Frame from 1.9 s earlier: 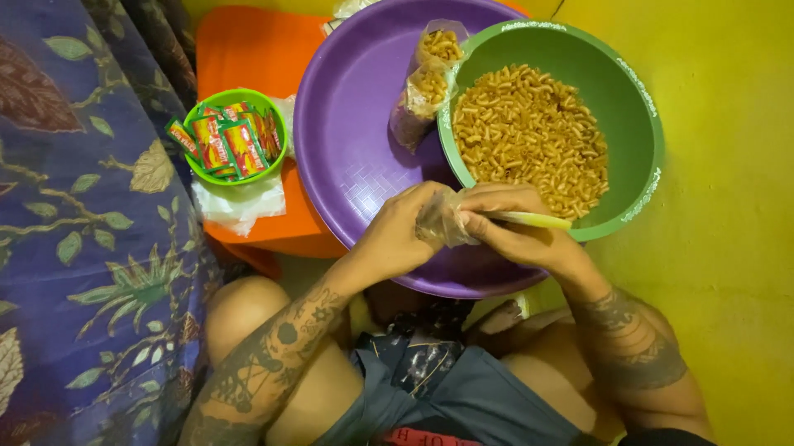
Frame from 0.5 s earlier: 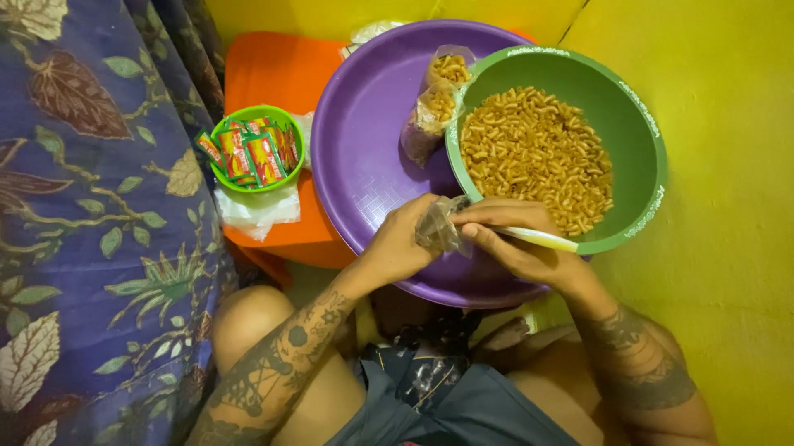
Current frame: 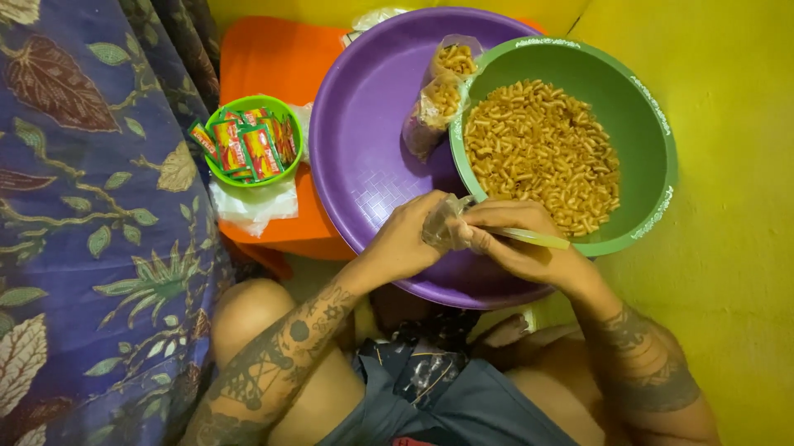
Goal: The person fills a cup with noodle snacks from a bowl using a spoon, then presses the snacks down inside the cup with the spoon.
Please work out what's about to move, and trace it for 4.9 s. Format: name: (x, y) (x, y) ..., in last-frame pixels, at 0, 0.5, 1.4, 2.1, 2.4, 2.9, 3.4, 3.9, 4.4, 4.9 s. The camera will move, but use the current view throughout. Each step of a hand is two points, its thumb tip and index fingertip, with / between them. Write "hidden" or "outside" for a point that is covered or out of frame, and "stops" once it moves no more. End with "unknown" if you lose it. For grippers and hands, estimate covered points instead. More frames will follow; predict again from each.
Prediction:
metal spoon: (504, 232) (506, 229) (504, 225) (518, 222) (509, 226) (507, 229) (507, 227) (524, 230) (514, 231) (512, 232)
right hand: (467, 232)/(456, 228) (467, 231)/(458, 227) (465, 226)/(455, 227) (479, 220)/(465, 218) (474, 228)/(465, 225) (476, 230)/(462, 226) (469, 225)/(457, 222) (479, 222)/(465, 217) (471, 229)/(463, 223) (473, 234)/(462, 227)

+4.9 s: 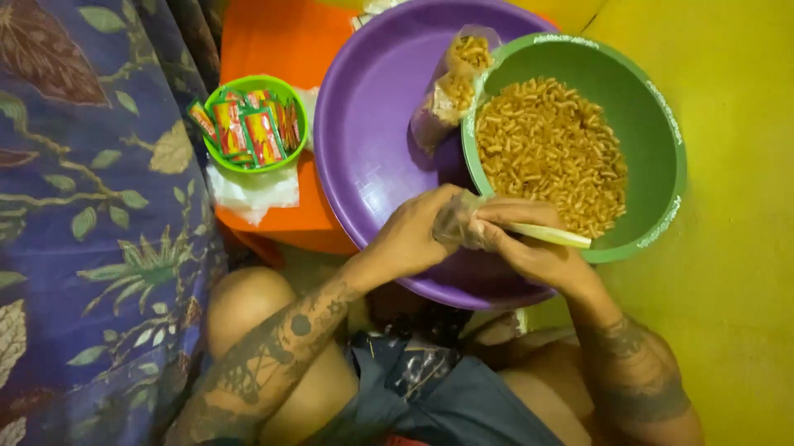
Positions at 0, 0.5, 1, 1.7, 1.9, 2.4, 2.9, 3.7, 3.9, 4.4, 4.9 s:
metal spoon: (517, 228) (516, 229) (529, 219) (510, 237) (539, 220) (520, 218) (527, 216) (527, 209) (520, 220) (533, 216) (545, 215)
left hand: (457, 244)/(467, 200) (457, 242)/(469, 199) (453, 240)/(464, 192) (458, 247)/(474, 202) (452, 238)/(465, 194) (454, 240)/(464, 190) (453, 235)/(466, 191) (458, 236)/(469, 193) (458, 240)/(472, 195) (464, 232)/(469, 191) (473, 240)/(470, 195)
right hand: (477, 228)/(466, 221) (473, 227)/(467, 223) (484, 216)/(477, 209) (462, 231)/(457, 236) (489, 208)/(479, 204) (474, 212)/(467, 209) (481, 208)/(473, 208) (483, 210)/(473, 212) (477, 217)/(470, 218) (483, 209)/(475, 206) (496, 207)/(487, 202)

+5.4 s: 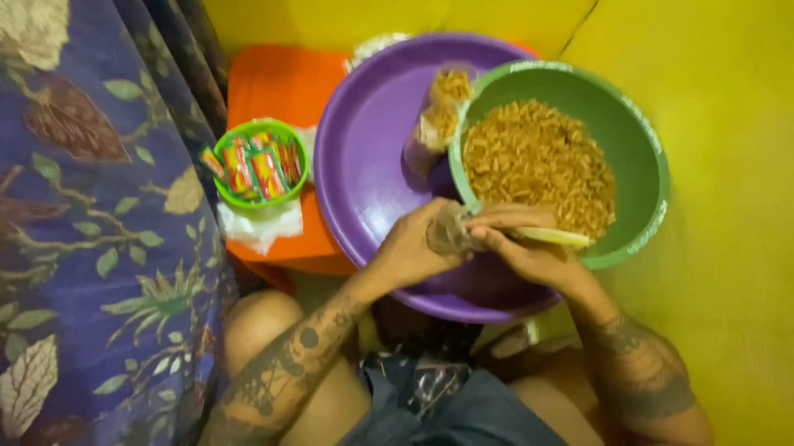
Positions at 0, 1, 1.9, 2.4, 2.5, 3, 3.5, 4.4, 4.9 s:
clear plastic snack bag: (450, 230) (449, 228) (450, 233) (449, 227) (448, 224) (384, 182) (352, 163) (440, 225) (434, 227)
metal spoon: (521, 232) (526, 227) (513, 234) (530, 226) (534, 226) (600, 156) (584, 166) (522, 194) (496, 247)
left hand: (465, 261)/(462, 213) (456, 254)/(461, 212) (458, 258)/(464, 214) (457, 255)/(460, 211) (456, 254)/(456, 210) (413, 198)/(390, 162) (394, 173)/(361, 145) (443, 247)/(440, 208) (449, 252)/(448, 213)
right hand: (473, 228)/(465, 226) (477, 225)/(468, 224) (471, 236)/(462, 231) (485, 222)/(476, 218) (487, 220)/(478, 216) (586, 139)/(568, 157) (567, 162)/(556, 188) (500, 187)/(484, 202) (461, 239)/(447, 233)

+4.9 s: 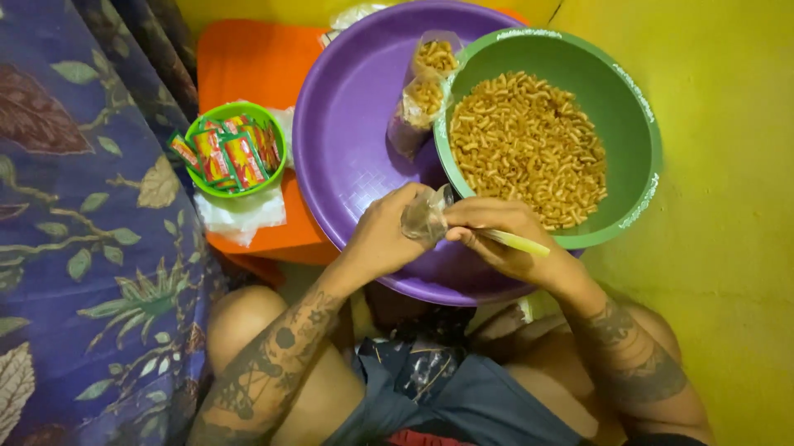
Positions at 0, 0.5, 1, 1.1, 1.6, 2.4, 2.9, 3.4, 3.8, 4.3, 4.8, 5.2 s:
clear plastic snack bag: (424, 216) (430, 215) (434, 217) (434, 217) (395, 173) (366, 133) (445, 176) (452, 185) (430, 203) (424, 210) (429, 217) (423, 221)
metal spoon: (488, 233) (493, 230) (507, 228) (511, 224) (580, 147) (588, 149) (587, 146) (564, 143) (472, 184) hidden hidden hidden
left hand: (441, 240)/(439, 201) (445, 243)/(445, 198) (449, 254)/(450, 202) (447, 254)/(448, 205) (427, 207)/(404, 174) (409, 174)/(368, 127) (455, 213)/(437, 178) (450, 224)/(441, 186) (436, 237)/(433, 195) (436, 229)/(438, 197) (425, 236)/(439, 197) (419, 258)/(418, 202)
right hand: (452, 226)/(437, 221) (454, 227)/(441, 215) (459, 221)/(446, 216) (462, 218)/(451, 216) (573, 129)/(542, 127) (569, 141)/(560, 172) (573, 139)/(557, 147) (546, 136)/(527, 146) (457, 193)/(444, 191) (436, 222)/(423, 219) (442, 235)/(431, 227) (434, 230)/(429, 229)

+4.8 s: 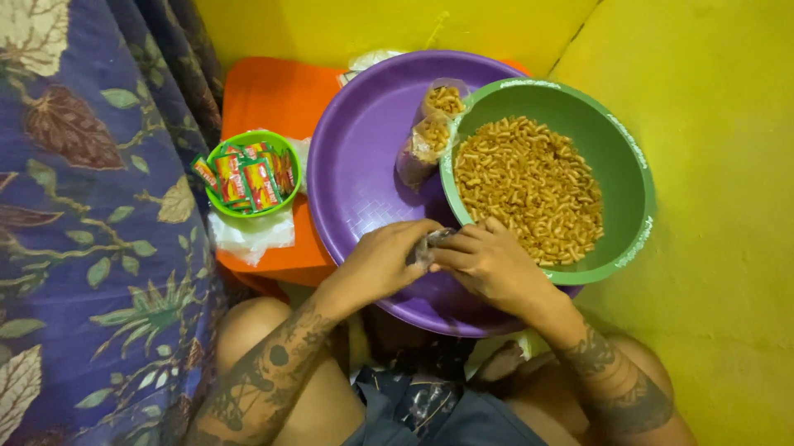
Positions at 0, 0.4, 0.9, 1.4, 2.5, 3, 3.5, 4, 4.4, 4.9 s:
clear plastic snack bag: (428, 248) (423, 251) (425, 244) (423, 245) (423, 267) (413, 263) (415, 257) stops
left hand: (423, 266)/(438, 229) (418, 286)/(418, 232) (409, 269)/(419, 225) (411, 267)/(422, 218) (392, 279)/(412, 235) (395, 281)/(413, 244) (406, 286)/(421, 246) (407, 286)/(418, 263) (403, 279)/(417, 242) (401, 284)/(419, 229)
right hand: (440, 265)/(430, 257) (432, 261)/(428, 259) (442, 262)/(428, 255) (454, 256)/(430, 245) (453, 264)/(446, 262) (445, 269)/(425, 260) (432, 268)/(423, 259) (435, 264)/(426, 263) (444, 268)/(429, 270) (451, 265)/(423, 255)

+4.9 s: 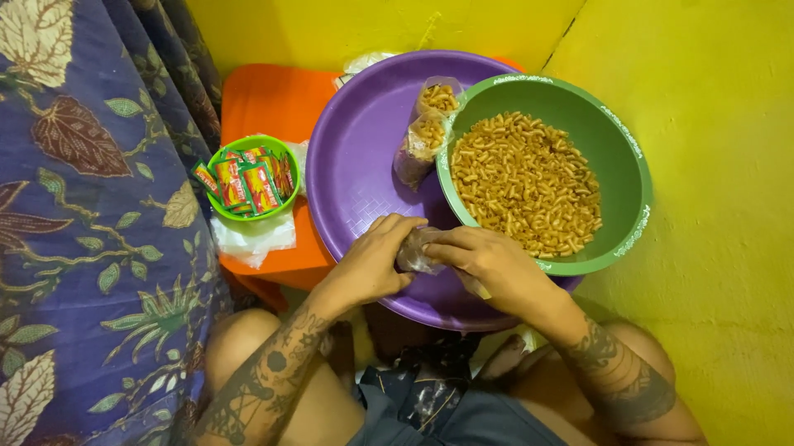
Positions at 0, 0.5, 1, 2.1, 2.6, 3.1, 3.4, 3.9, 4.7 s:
clear plastic snack bag: (419, 250) (428, 258) (423, 229) (425, 233) (426, 242) (421, 250) (421, 246) (437, 260) (431, 256)
metal spoon: (471, 280) (499, 257) (543, 183) (562, 168) (512, 200) (483, 263) (483, 257) (505, 242) (485, 263)
left hand: (406, 280)/(423, 225) (436, 301)/(445, 234) (431, 272)/(425, 224) (433, 269)/(423, 230) (430, 270)/(425, 233) (434, 274)/(441, 234) (435, 271)/(436, 232) (436, 304)/(445, 231) (434, 278)/(441, 247)
right hand: (456, 260)/(428, 251) (457, 250)/(440, 247) (520, 179)/(514, 171) (546, 166)/(532, 173) (491, 206)/(483, 211) (447, 248)/(435, 249) (441, 250)/(428, 239) (459, 237)/(448, 242) (449, 252)/(445, 255)

